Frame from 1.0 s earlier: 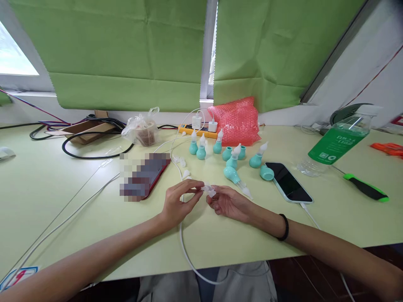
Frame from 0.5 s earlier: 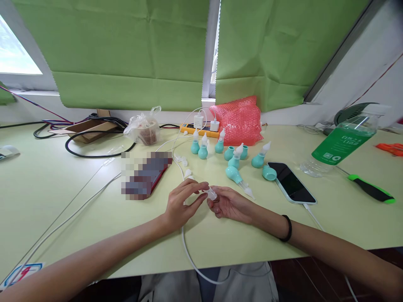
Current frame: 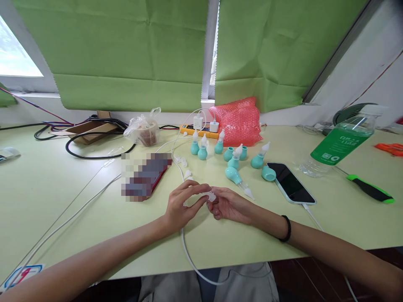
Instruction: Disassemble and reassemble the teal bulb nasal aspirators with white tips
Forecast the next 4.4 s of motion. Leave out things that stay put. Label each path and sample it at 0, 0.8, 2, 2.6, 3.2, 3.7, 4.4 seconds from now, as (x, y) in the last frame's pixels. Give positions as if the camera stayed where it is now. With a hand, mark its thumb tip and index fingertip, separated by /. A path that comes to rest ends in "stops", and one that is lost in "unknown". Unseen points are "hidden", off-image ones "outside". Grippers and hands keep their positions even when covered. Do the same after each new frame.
clear plastic connector: (212, 196) (211, 195) (212, 194) (212, 197) (208, 191) (207, 192) (197, 180)
left hand: (207, 197)/(211, 189) (205, 194)/(213, 189) (204, 196)/(213, 189) (205, 198)/(214, 194) (211, 202)/(214, 188) (212, 200)/(213, 198) (204, 185)/(202, 180)
right hand: (212, 189)/(209, 196) (211, 189)/(209, 194) (212, 187)/(211, 195) (212, 189)/(214, 195) (213, 196)/(205, 185) (213, 198)/(203, 185) (226, 185)/(218, 174)

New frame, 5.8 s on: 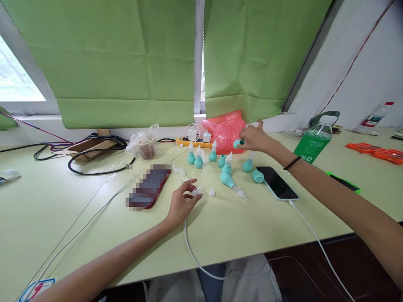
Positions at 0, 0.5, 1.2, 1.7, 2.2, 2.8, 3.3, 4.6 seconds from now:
clear plastic connector: (196, 192) (192, 185) (201, 191) (204, 197) (205, 201) (206, 202) (203, 199) (205, 193)
teal aspirator bulb: (239, 144) (208, 193) (215, 195) (217, 198) stops
left hand: (201, 193)/(200, 183) (197, 186)/(195, 181) (203, 191)/(202, 189) (207, 201)/(203, 195) (207, 205)/(206, 200) (208, 206)/(208, 205) (192, 184)/(193, 176) (198, 189)/(199, 186)
right hand: (240, 145)/(245, 143) (210, 199)/(206, 188) (209, 200)/(208, 193) (213, 201)/(210, 196) (210, 208)/(210, 202) (211, 211)/(211, 203) (208, 206)/(210, 203) (207, 200)/(210, 202)

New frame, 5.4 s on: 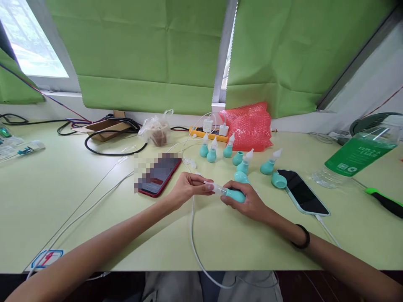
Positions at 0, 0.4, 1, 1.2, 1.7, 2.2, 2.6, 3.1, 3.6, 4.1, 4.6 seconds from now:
clear plastic connector: (221, 190) (227, 146) hidden hidden hidden hidden (222, 159) stops
teal aspirator bulb: (236, 195) (237, 153) (220, 167) stops
white aspirator tip: (212, 186) (221, 140) (222, 153) stops
clear plastic connector: (192, 165) (192, 165) (192, 165) (194, 166) (199, 169) (224, 176) (218, 187) (217, 199) (217, 197) stops
left hand: (212, 187)/(214, 184) (210, 195)/(211, 178) (200, 187)/(209, 181) (201, 187)/(209, 185) (197, 184)/(204, 185) (198, 184)/(206, 176) (202, 184)/(207, 185) (211, 192)/(216, 195) (213, 194)/(217, 196) (216, 198)/(215, 196) (214, 195)/(216, 190)
right hand: (220, 198)/(222, 197) (226, 153)/(226, 151) (215, 155)/(219, 141) (192, 162)/(184, 152) (202, 173)/(193, 169) (222, 181)/(217, 173) (218, 191)/(220, 179) (218, 203)/(220, 196) (221, 193)/(218, 193) (218, 200)/(214, 190) (219, 200)/(214, 192)

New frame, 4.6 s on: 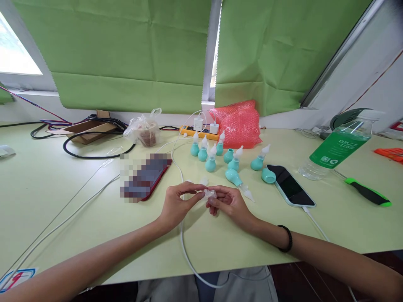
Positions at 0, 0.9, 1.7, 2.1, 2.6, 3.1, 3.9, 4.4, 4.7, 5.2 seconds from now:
clear plastic connector: (210, 195) (212, 197) (207, 198) (197, 188) (181, 171) (182, 174) (183, 177) (189, 178) (188, 177) (193, 182)
left hand: (205, 194)/(206, 190) (207, 199)/(215, 193) (213, 202)/(213, 195) (206, 192)/(204, 186) (188, 171)/(187, 164) (189, 174)/(186, 165) (189, 175)/(188, 167) (193, 179)/(193, 170) (191, 178)/(195, 169) (198, 186)/(199, 175)
right hand: (210, 199)/(205, 191) (210, 200)/(206, 195) (208, 205)/(205, 195) (209, 208)/(209, 189) (211, 205)/(209, 201) (209, 206)/(209, 207) (219, 184)/(218, 178) (226, 175)/(223, 177) (226, 173)/(224, 174) (231, 165)/(231, 170)

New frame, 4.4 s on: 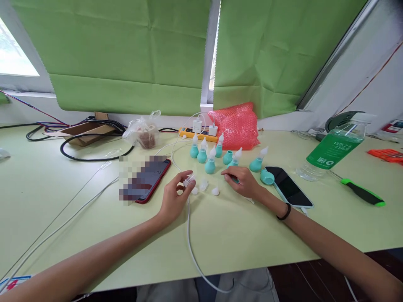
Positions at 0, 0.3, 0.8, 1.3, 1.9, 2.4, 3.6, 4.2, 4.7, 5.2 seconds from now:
clear plastic connector: (189, 180) (188, 179) (193, 184) (191, 181) (192, 184) (189, 181) (187, 182) (193, 185) (193, 186) (196, 187)
teal aspirator bulb: (267, 177) (267, 177) (267, 177) (267, 177) (267, 177) (267, 177) (267, 177) (267, 177) (261, 176) (253, 184)
left hand: (193, 181)/(193, 172) (191, 180)/(195, 171) (198, 188)/(199, 177) (194, 182)/(198, 173) (197, 185)/(196, 173) (195, 183)/(194, 174) (195, 183)/(195, 174) (198, 187)/(198, 181) (199, 189)/(200, 180) (201, 191)/(203, 183)
right hand: (226, 176)/(223, 178) (225, 174)/(223, 176) (230, 167)/(230, 172) (218, 186)/(207, 180) (209, 191)/(201, 178) (215, 183)/(209, 176) (224, 187)/(222, 181) (275, 145)/(272, 148) (259, 179)/(258, 172) (258, 192)/(249, 182)

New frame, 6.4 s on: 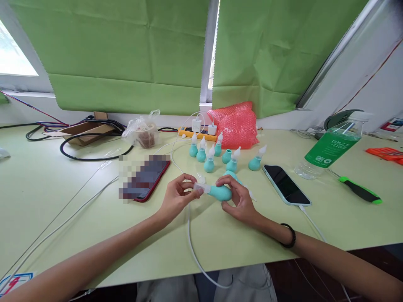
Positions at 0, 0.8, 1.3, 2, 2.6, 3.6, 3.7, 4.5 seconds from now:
clear plastic connector: (202, 189) (209, 198) (208, 202) (212, 209) (213, 193) (214, 193) (213, 195) (213, 197)
teal aspirator bulb: (220, 193) (225, 199) (225, 203) (223, 206) (229, 196) (229, 196) (227, 198) (226, 201)
white aspirator tip: (194, 186) (194, 186) (194, 186) (194, 186) (193, 187) (204, 192) (205, 194) (204, 196)
left hand: (205, 190)/(197, 185) (212, 197)/(208, 200) (214, 204)/(211, 201) (212, 215)/(216, 213) (196, 188)/(196, 182) (205, 196)/(206, 187) (205, 196)/(206, 191) (207, 198)/(208, 193)
right hand: (225, 203)/(219, 189) (218, 200)/(217, 193) (214, 206)/(213, 198) (215, 223)/(212, 212) (213, 203)/(214, 196) (216, 198)/(216, 190) (215, 199)/(215, 191) (213, 203)/(213, 195)

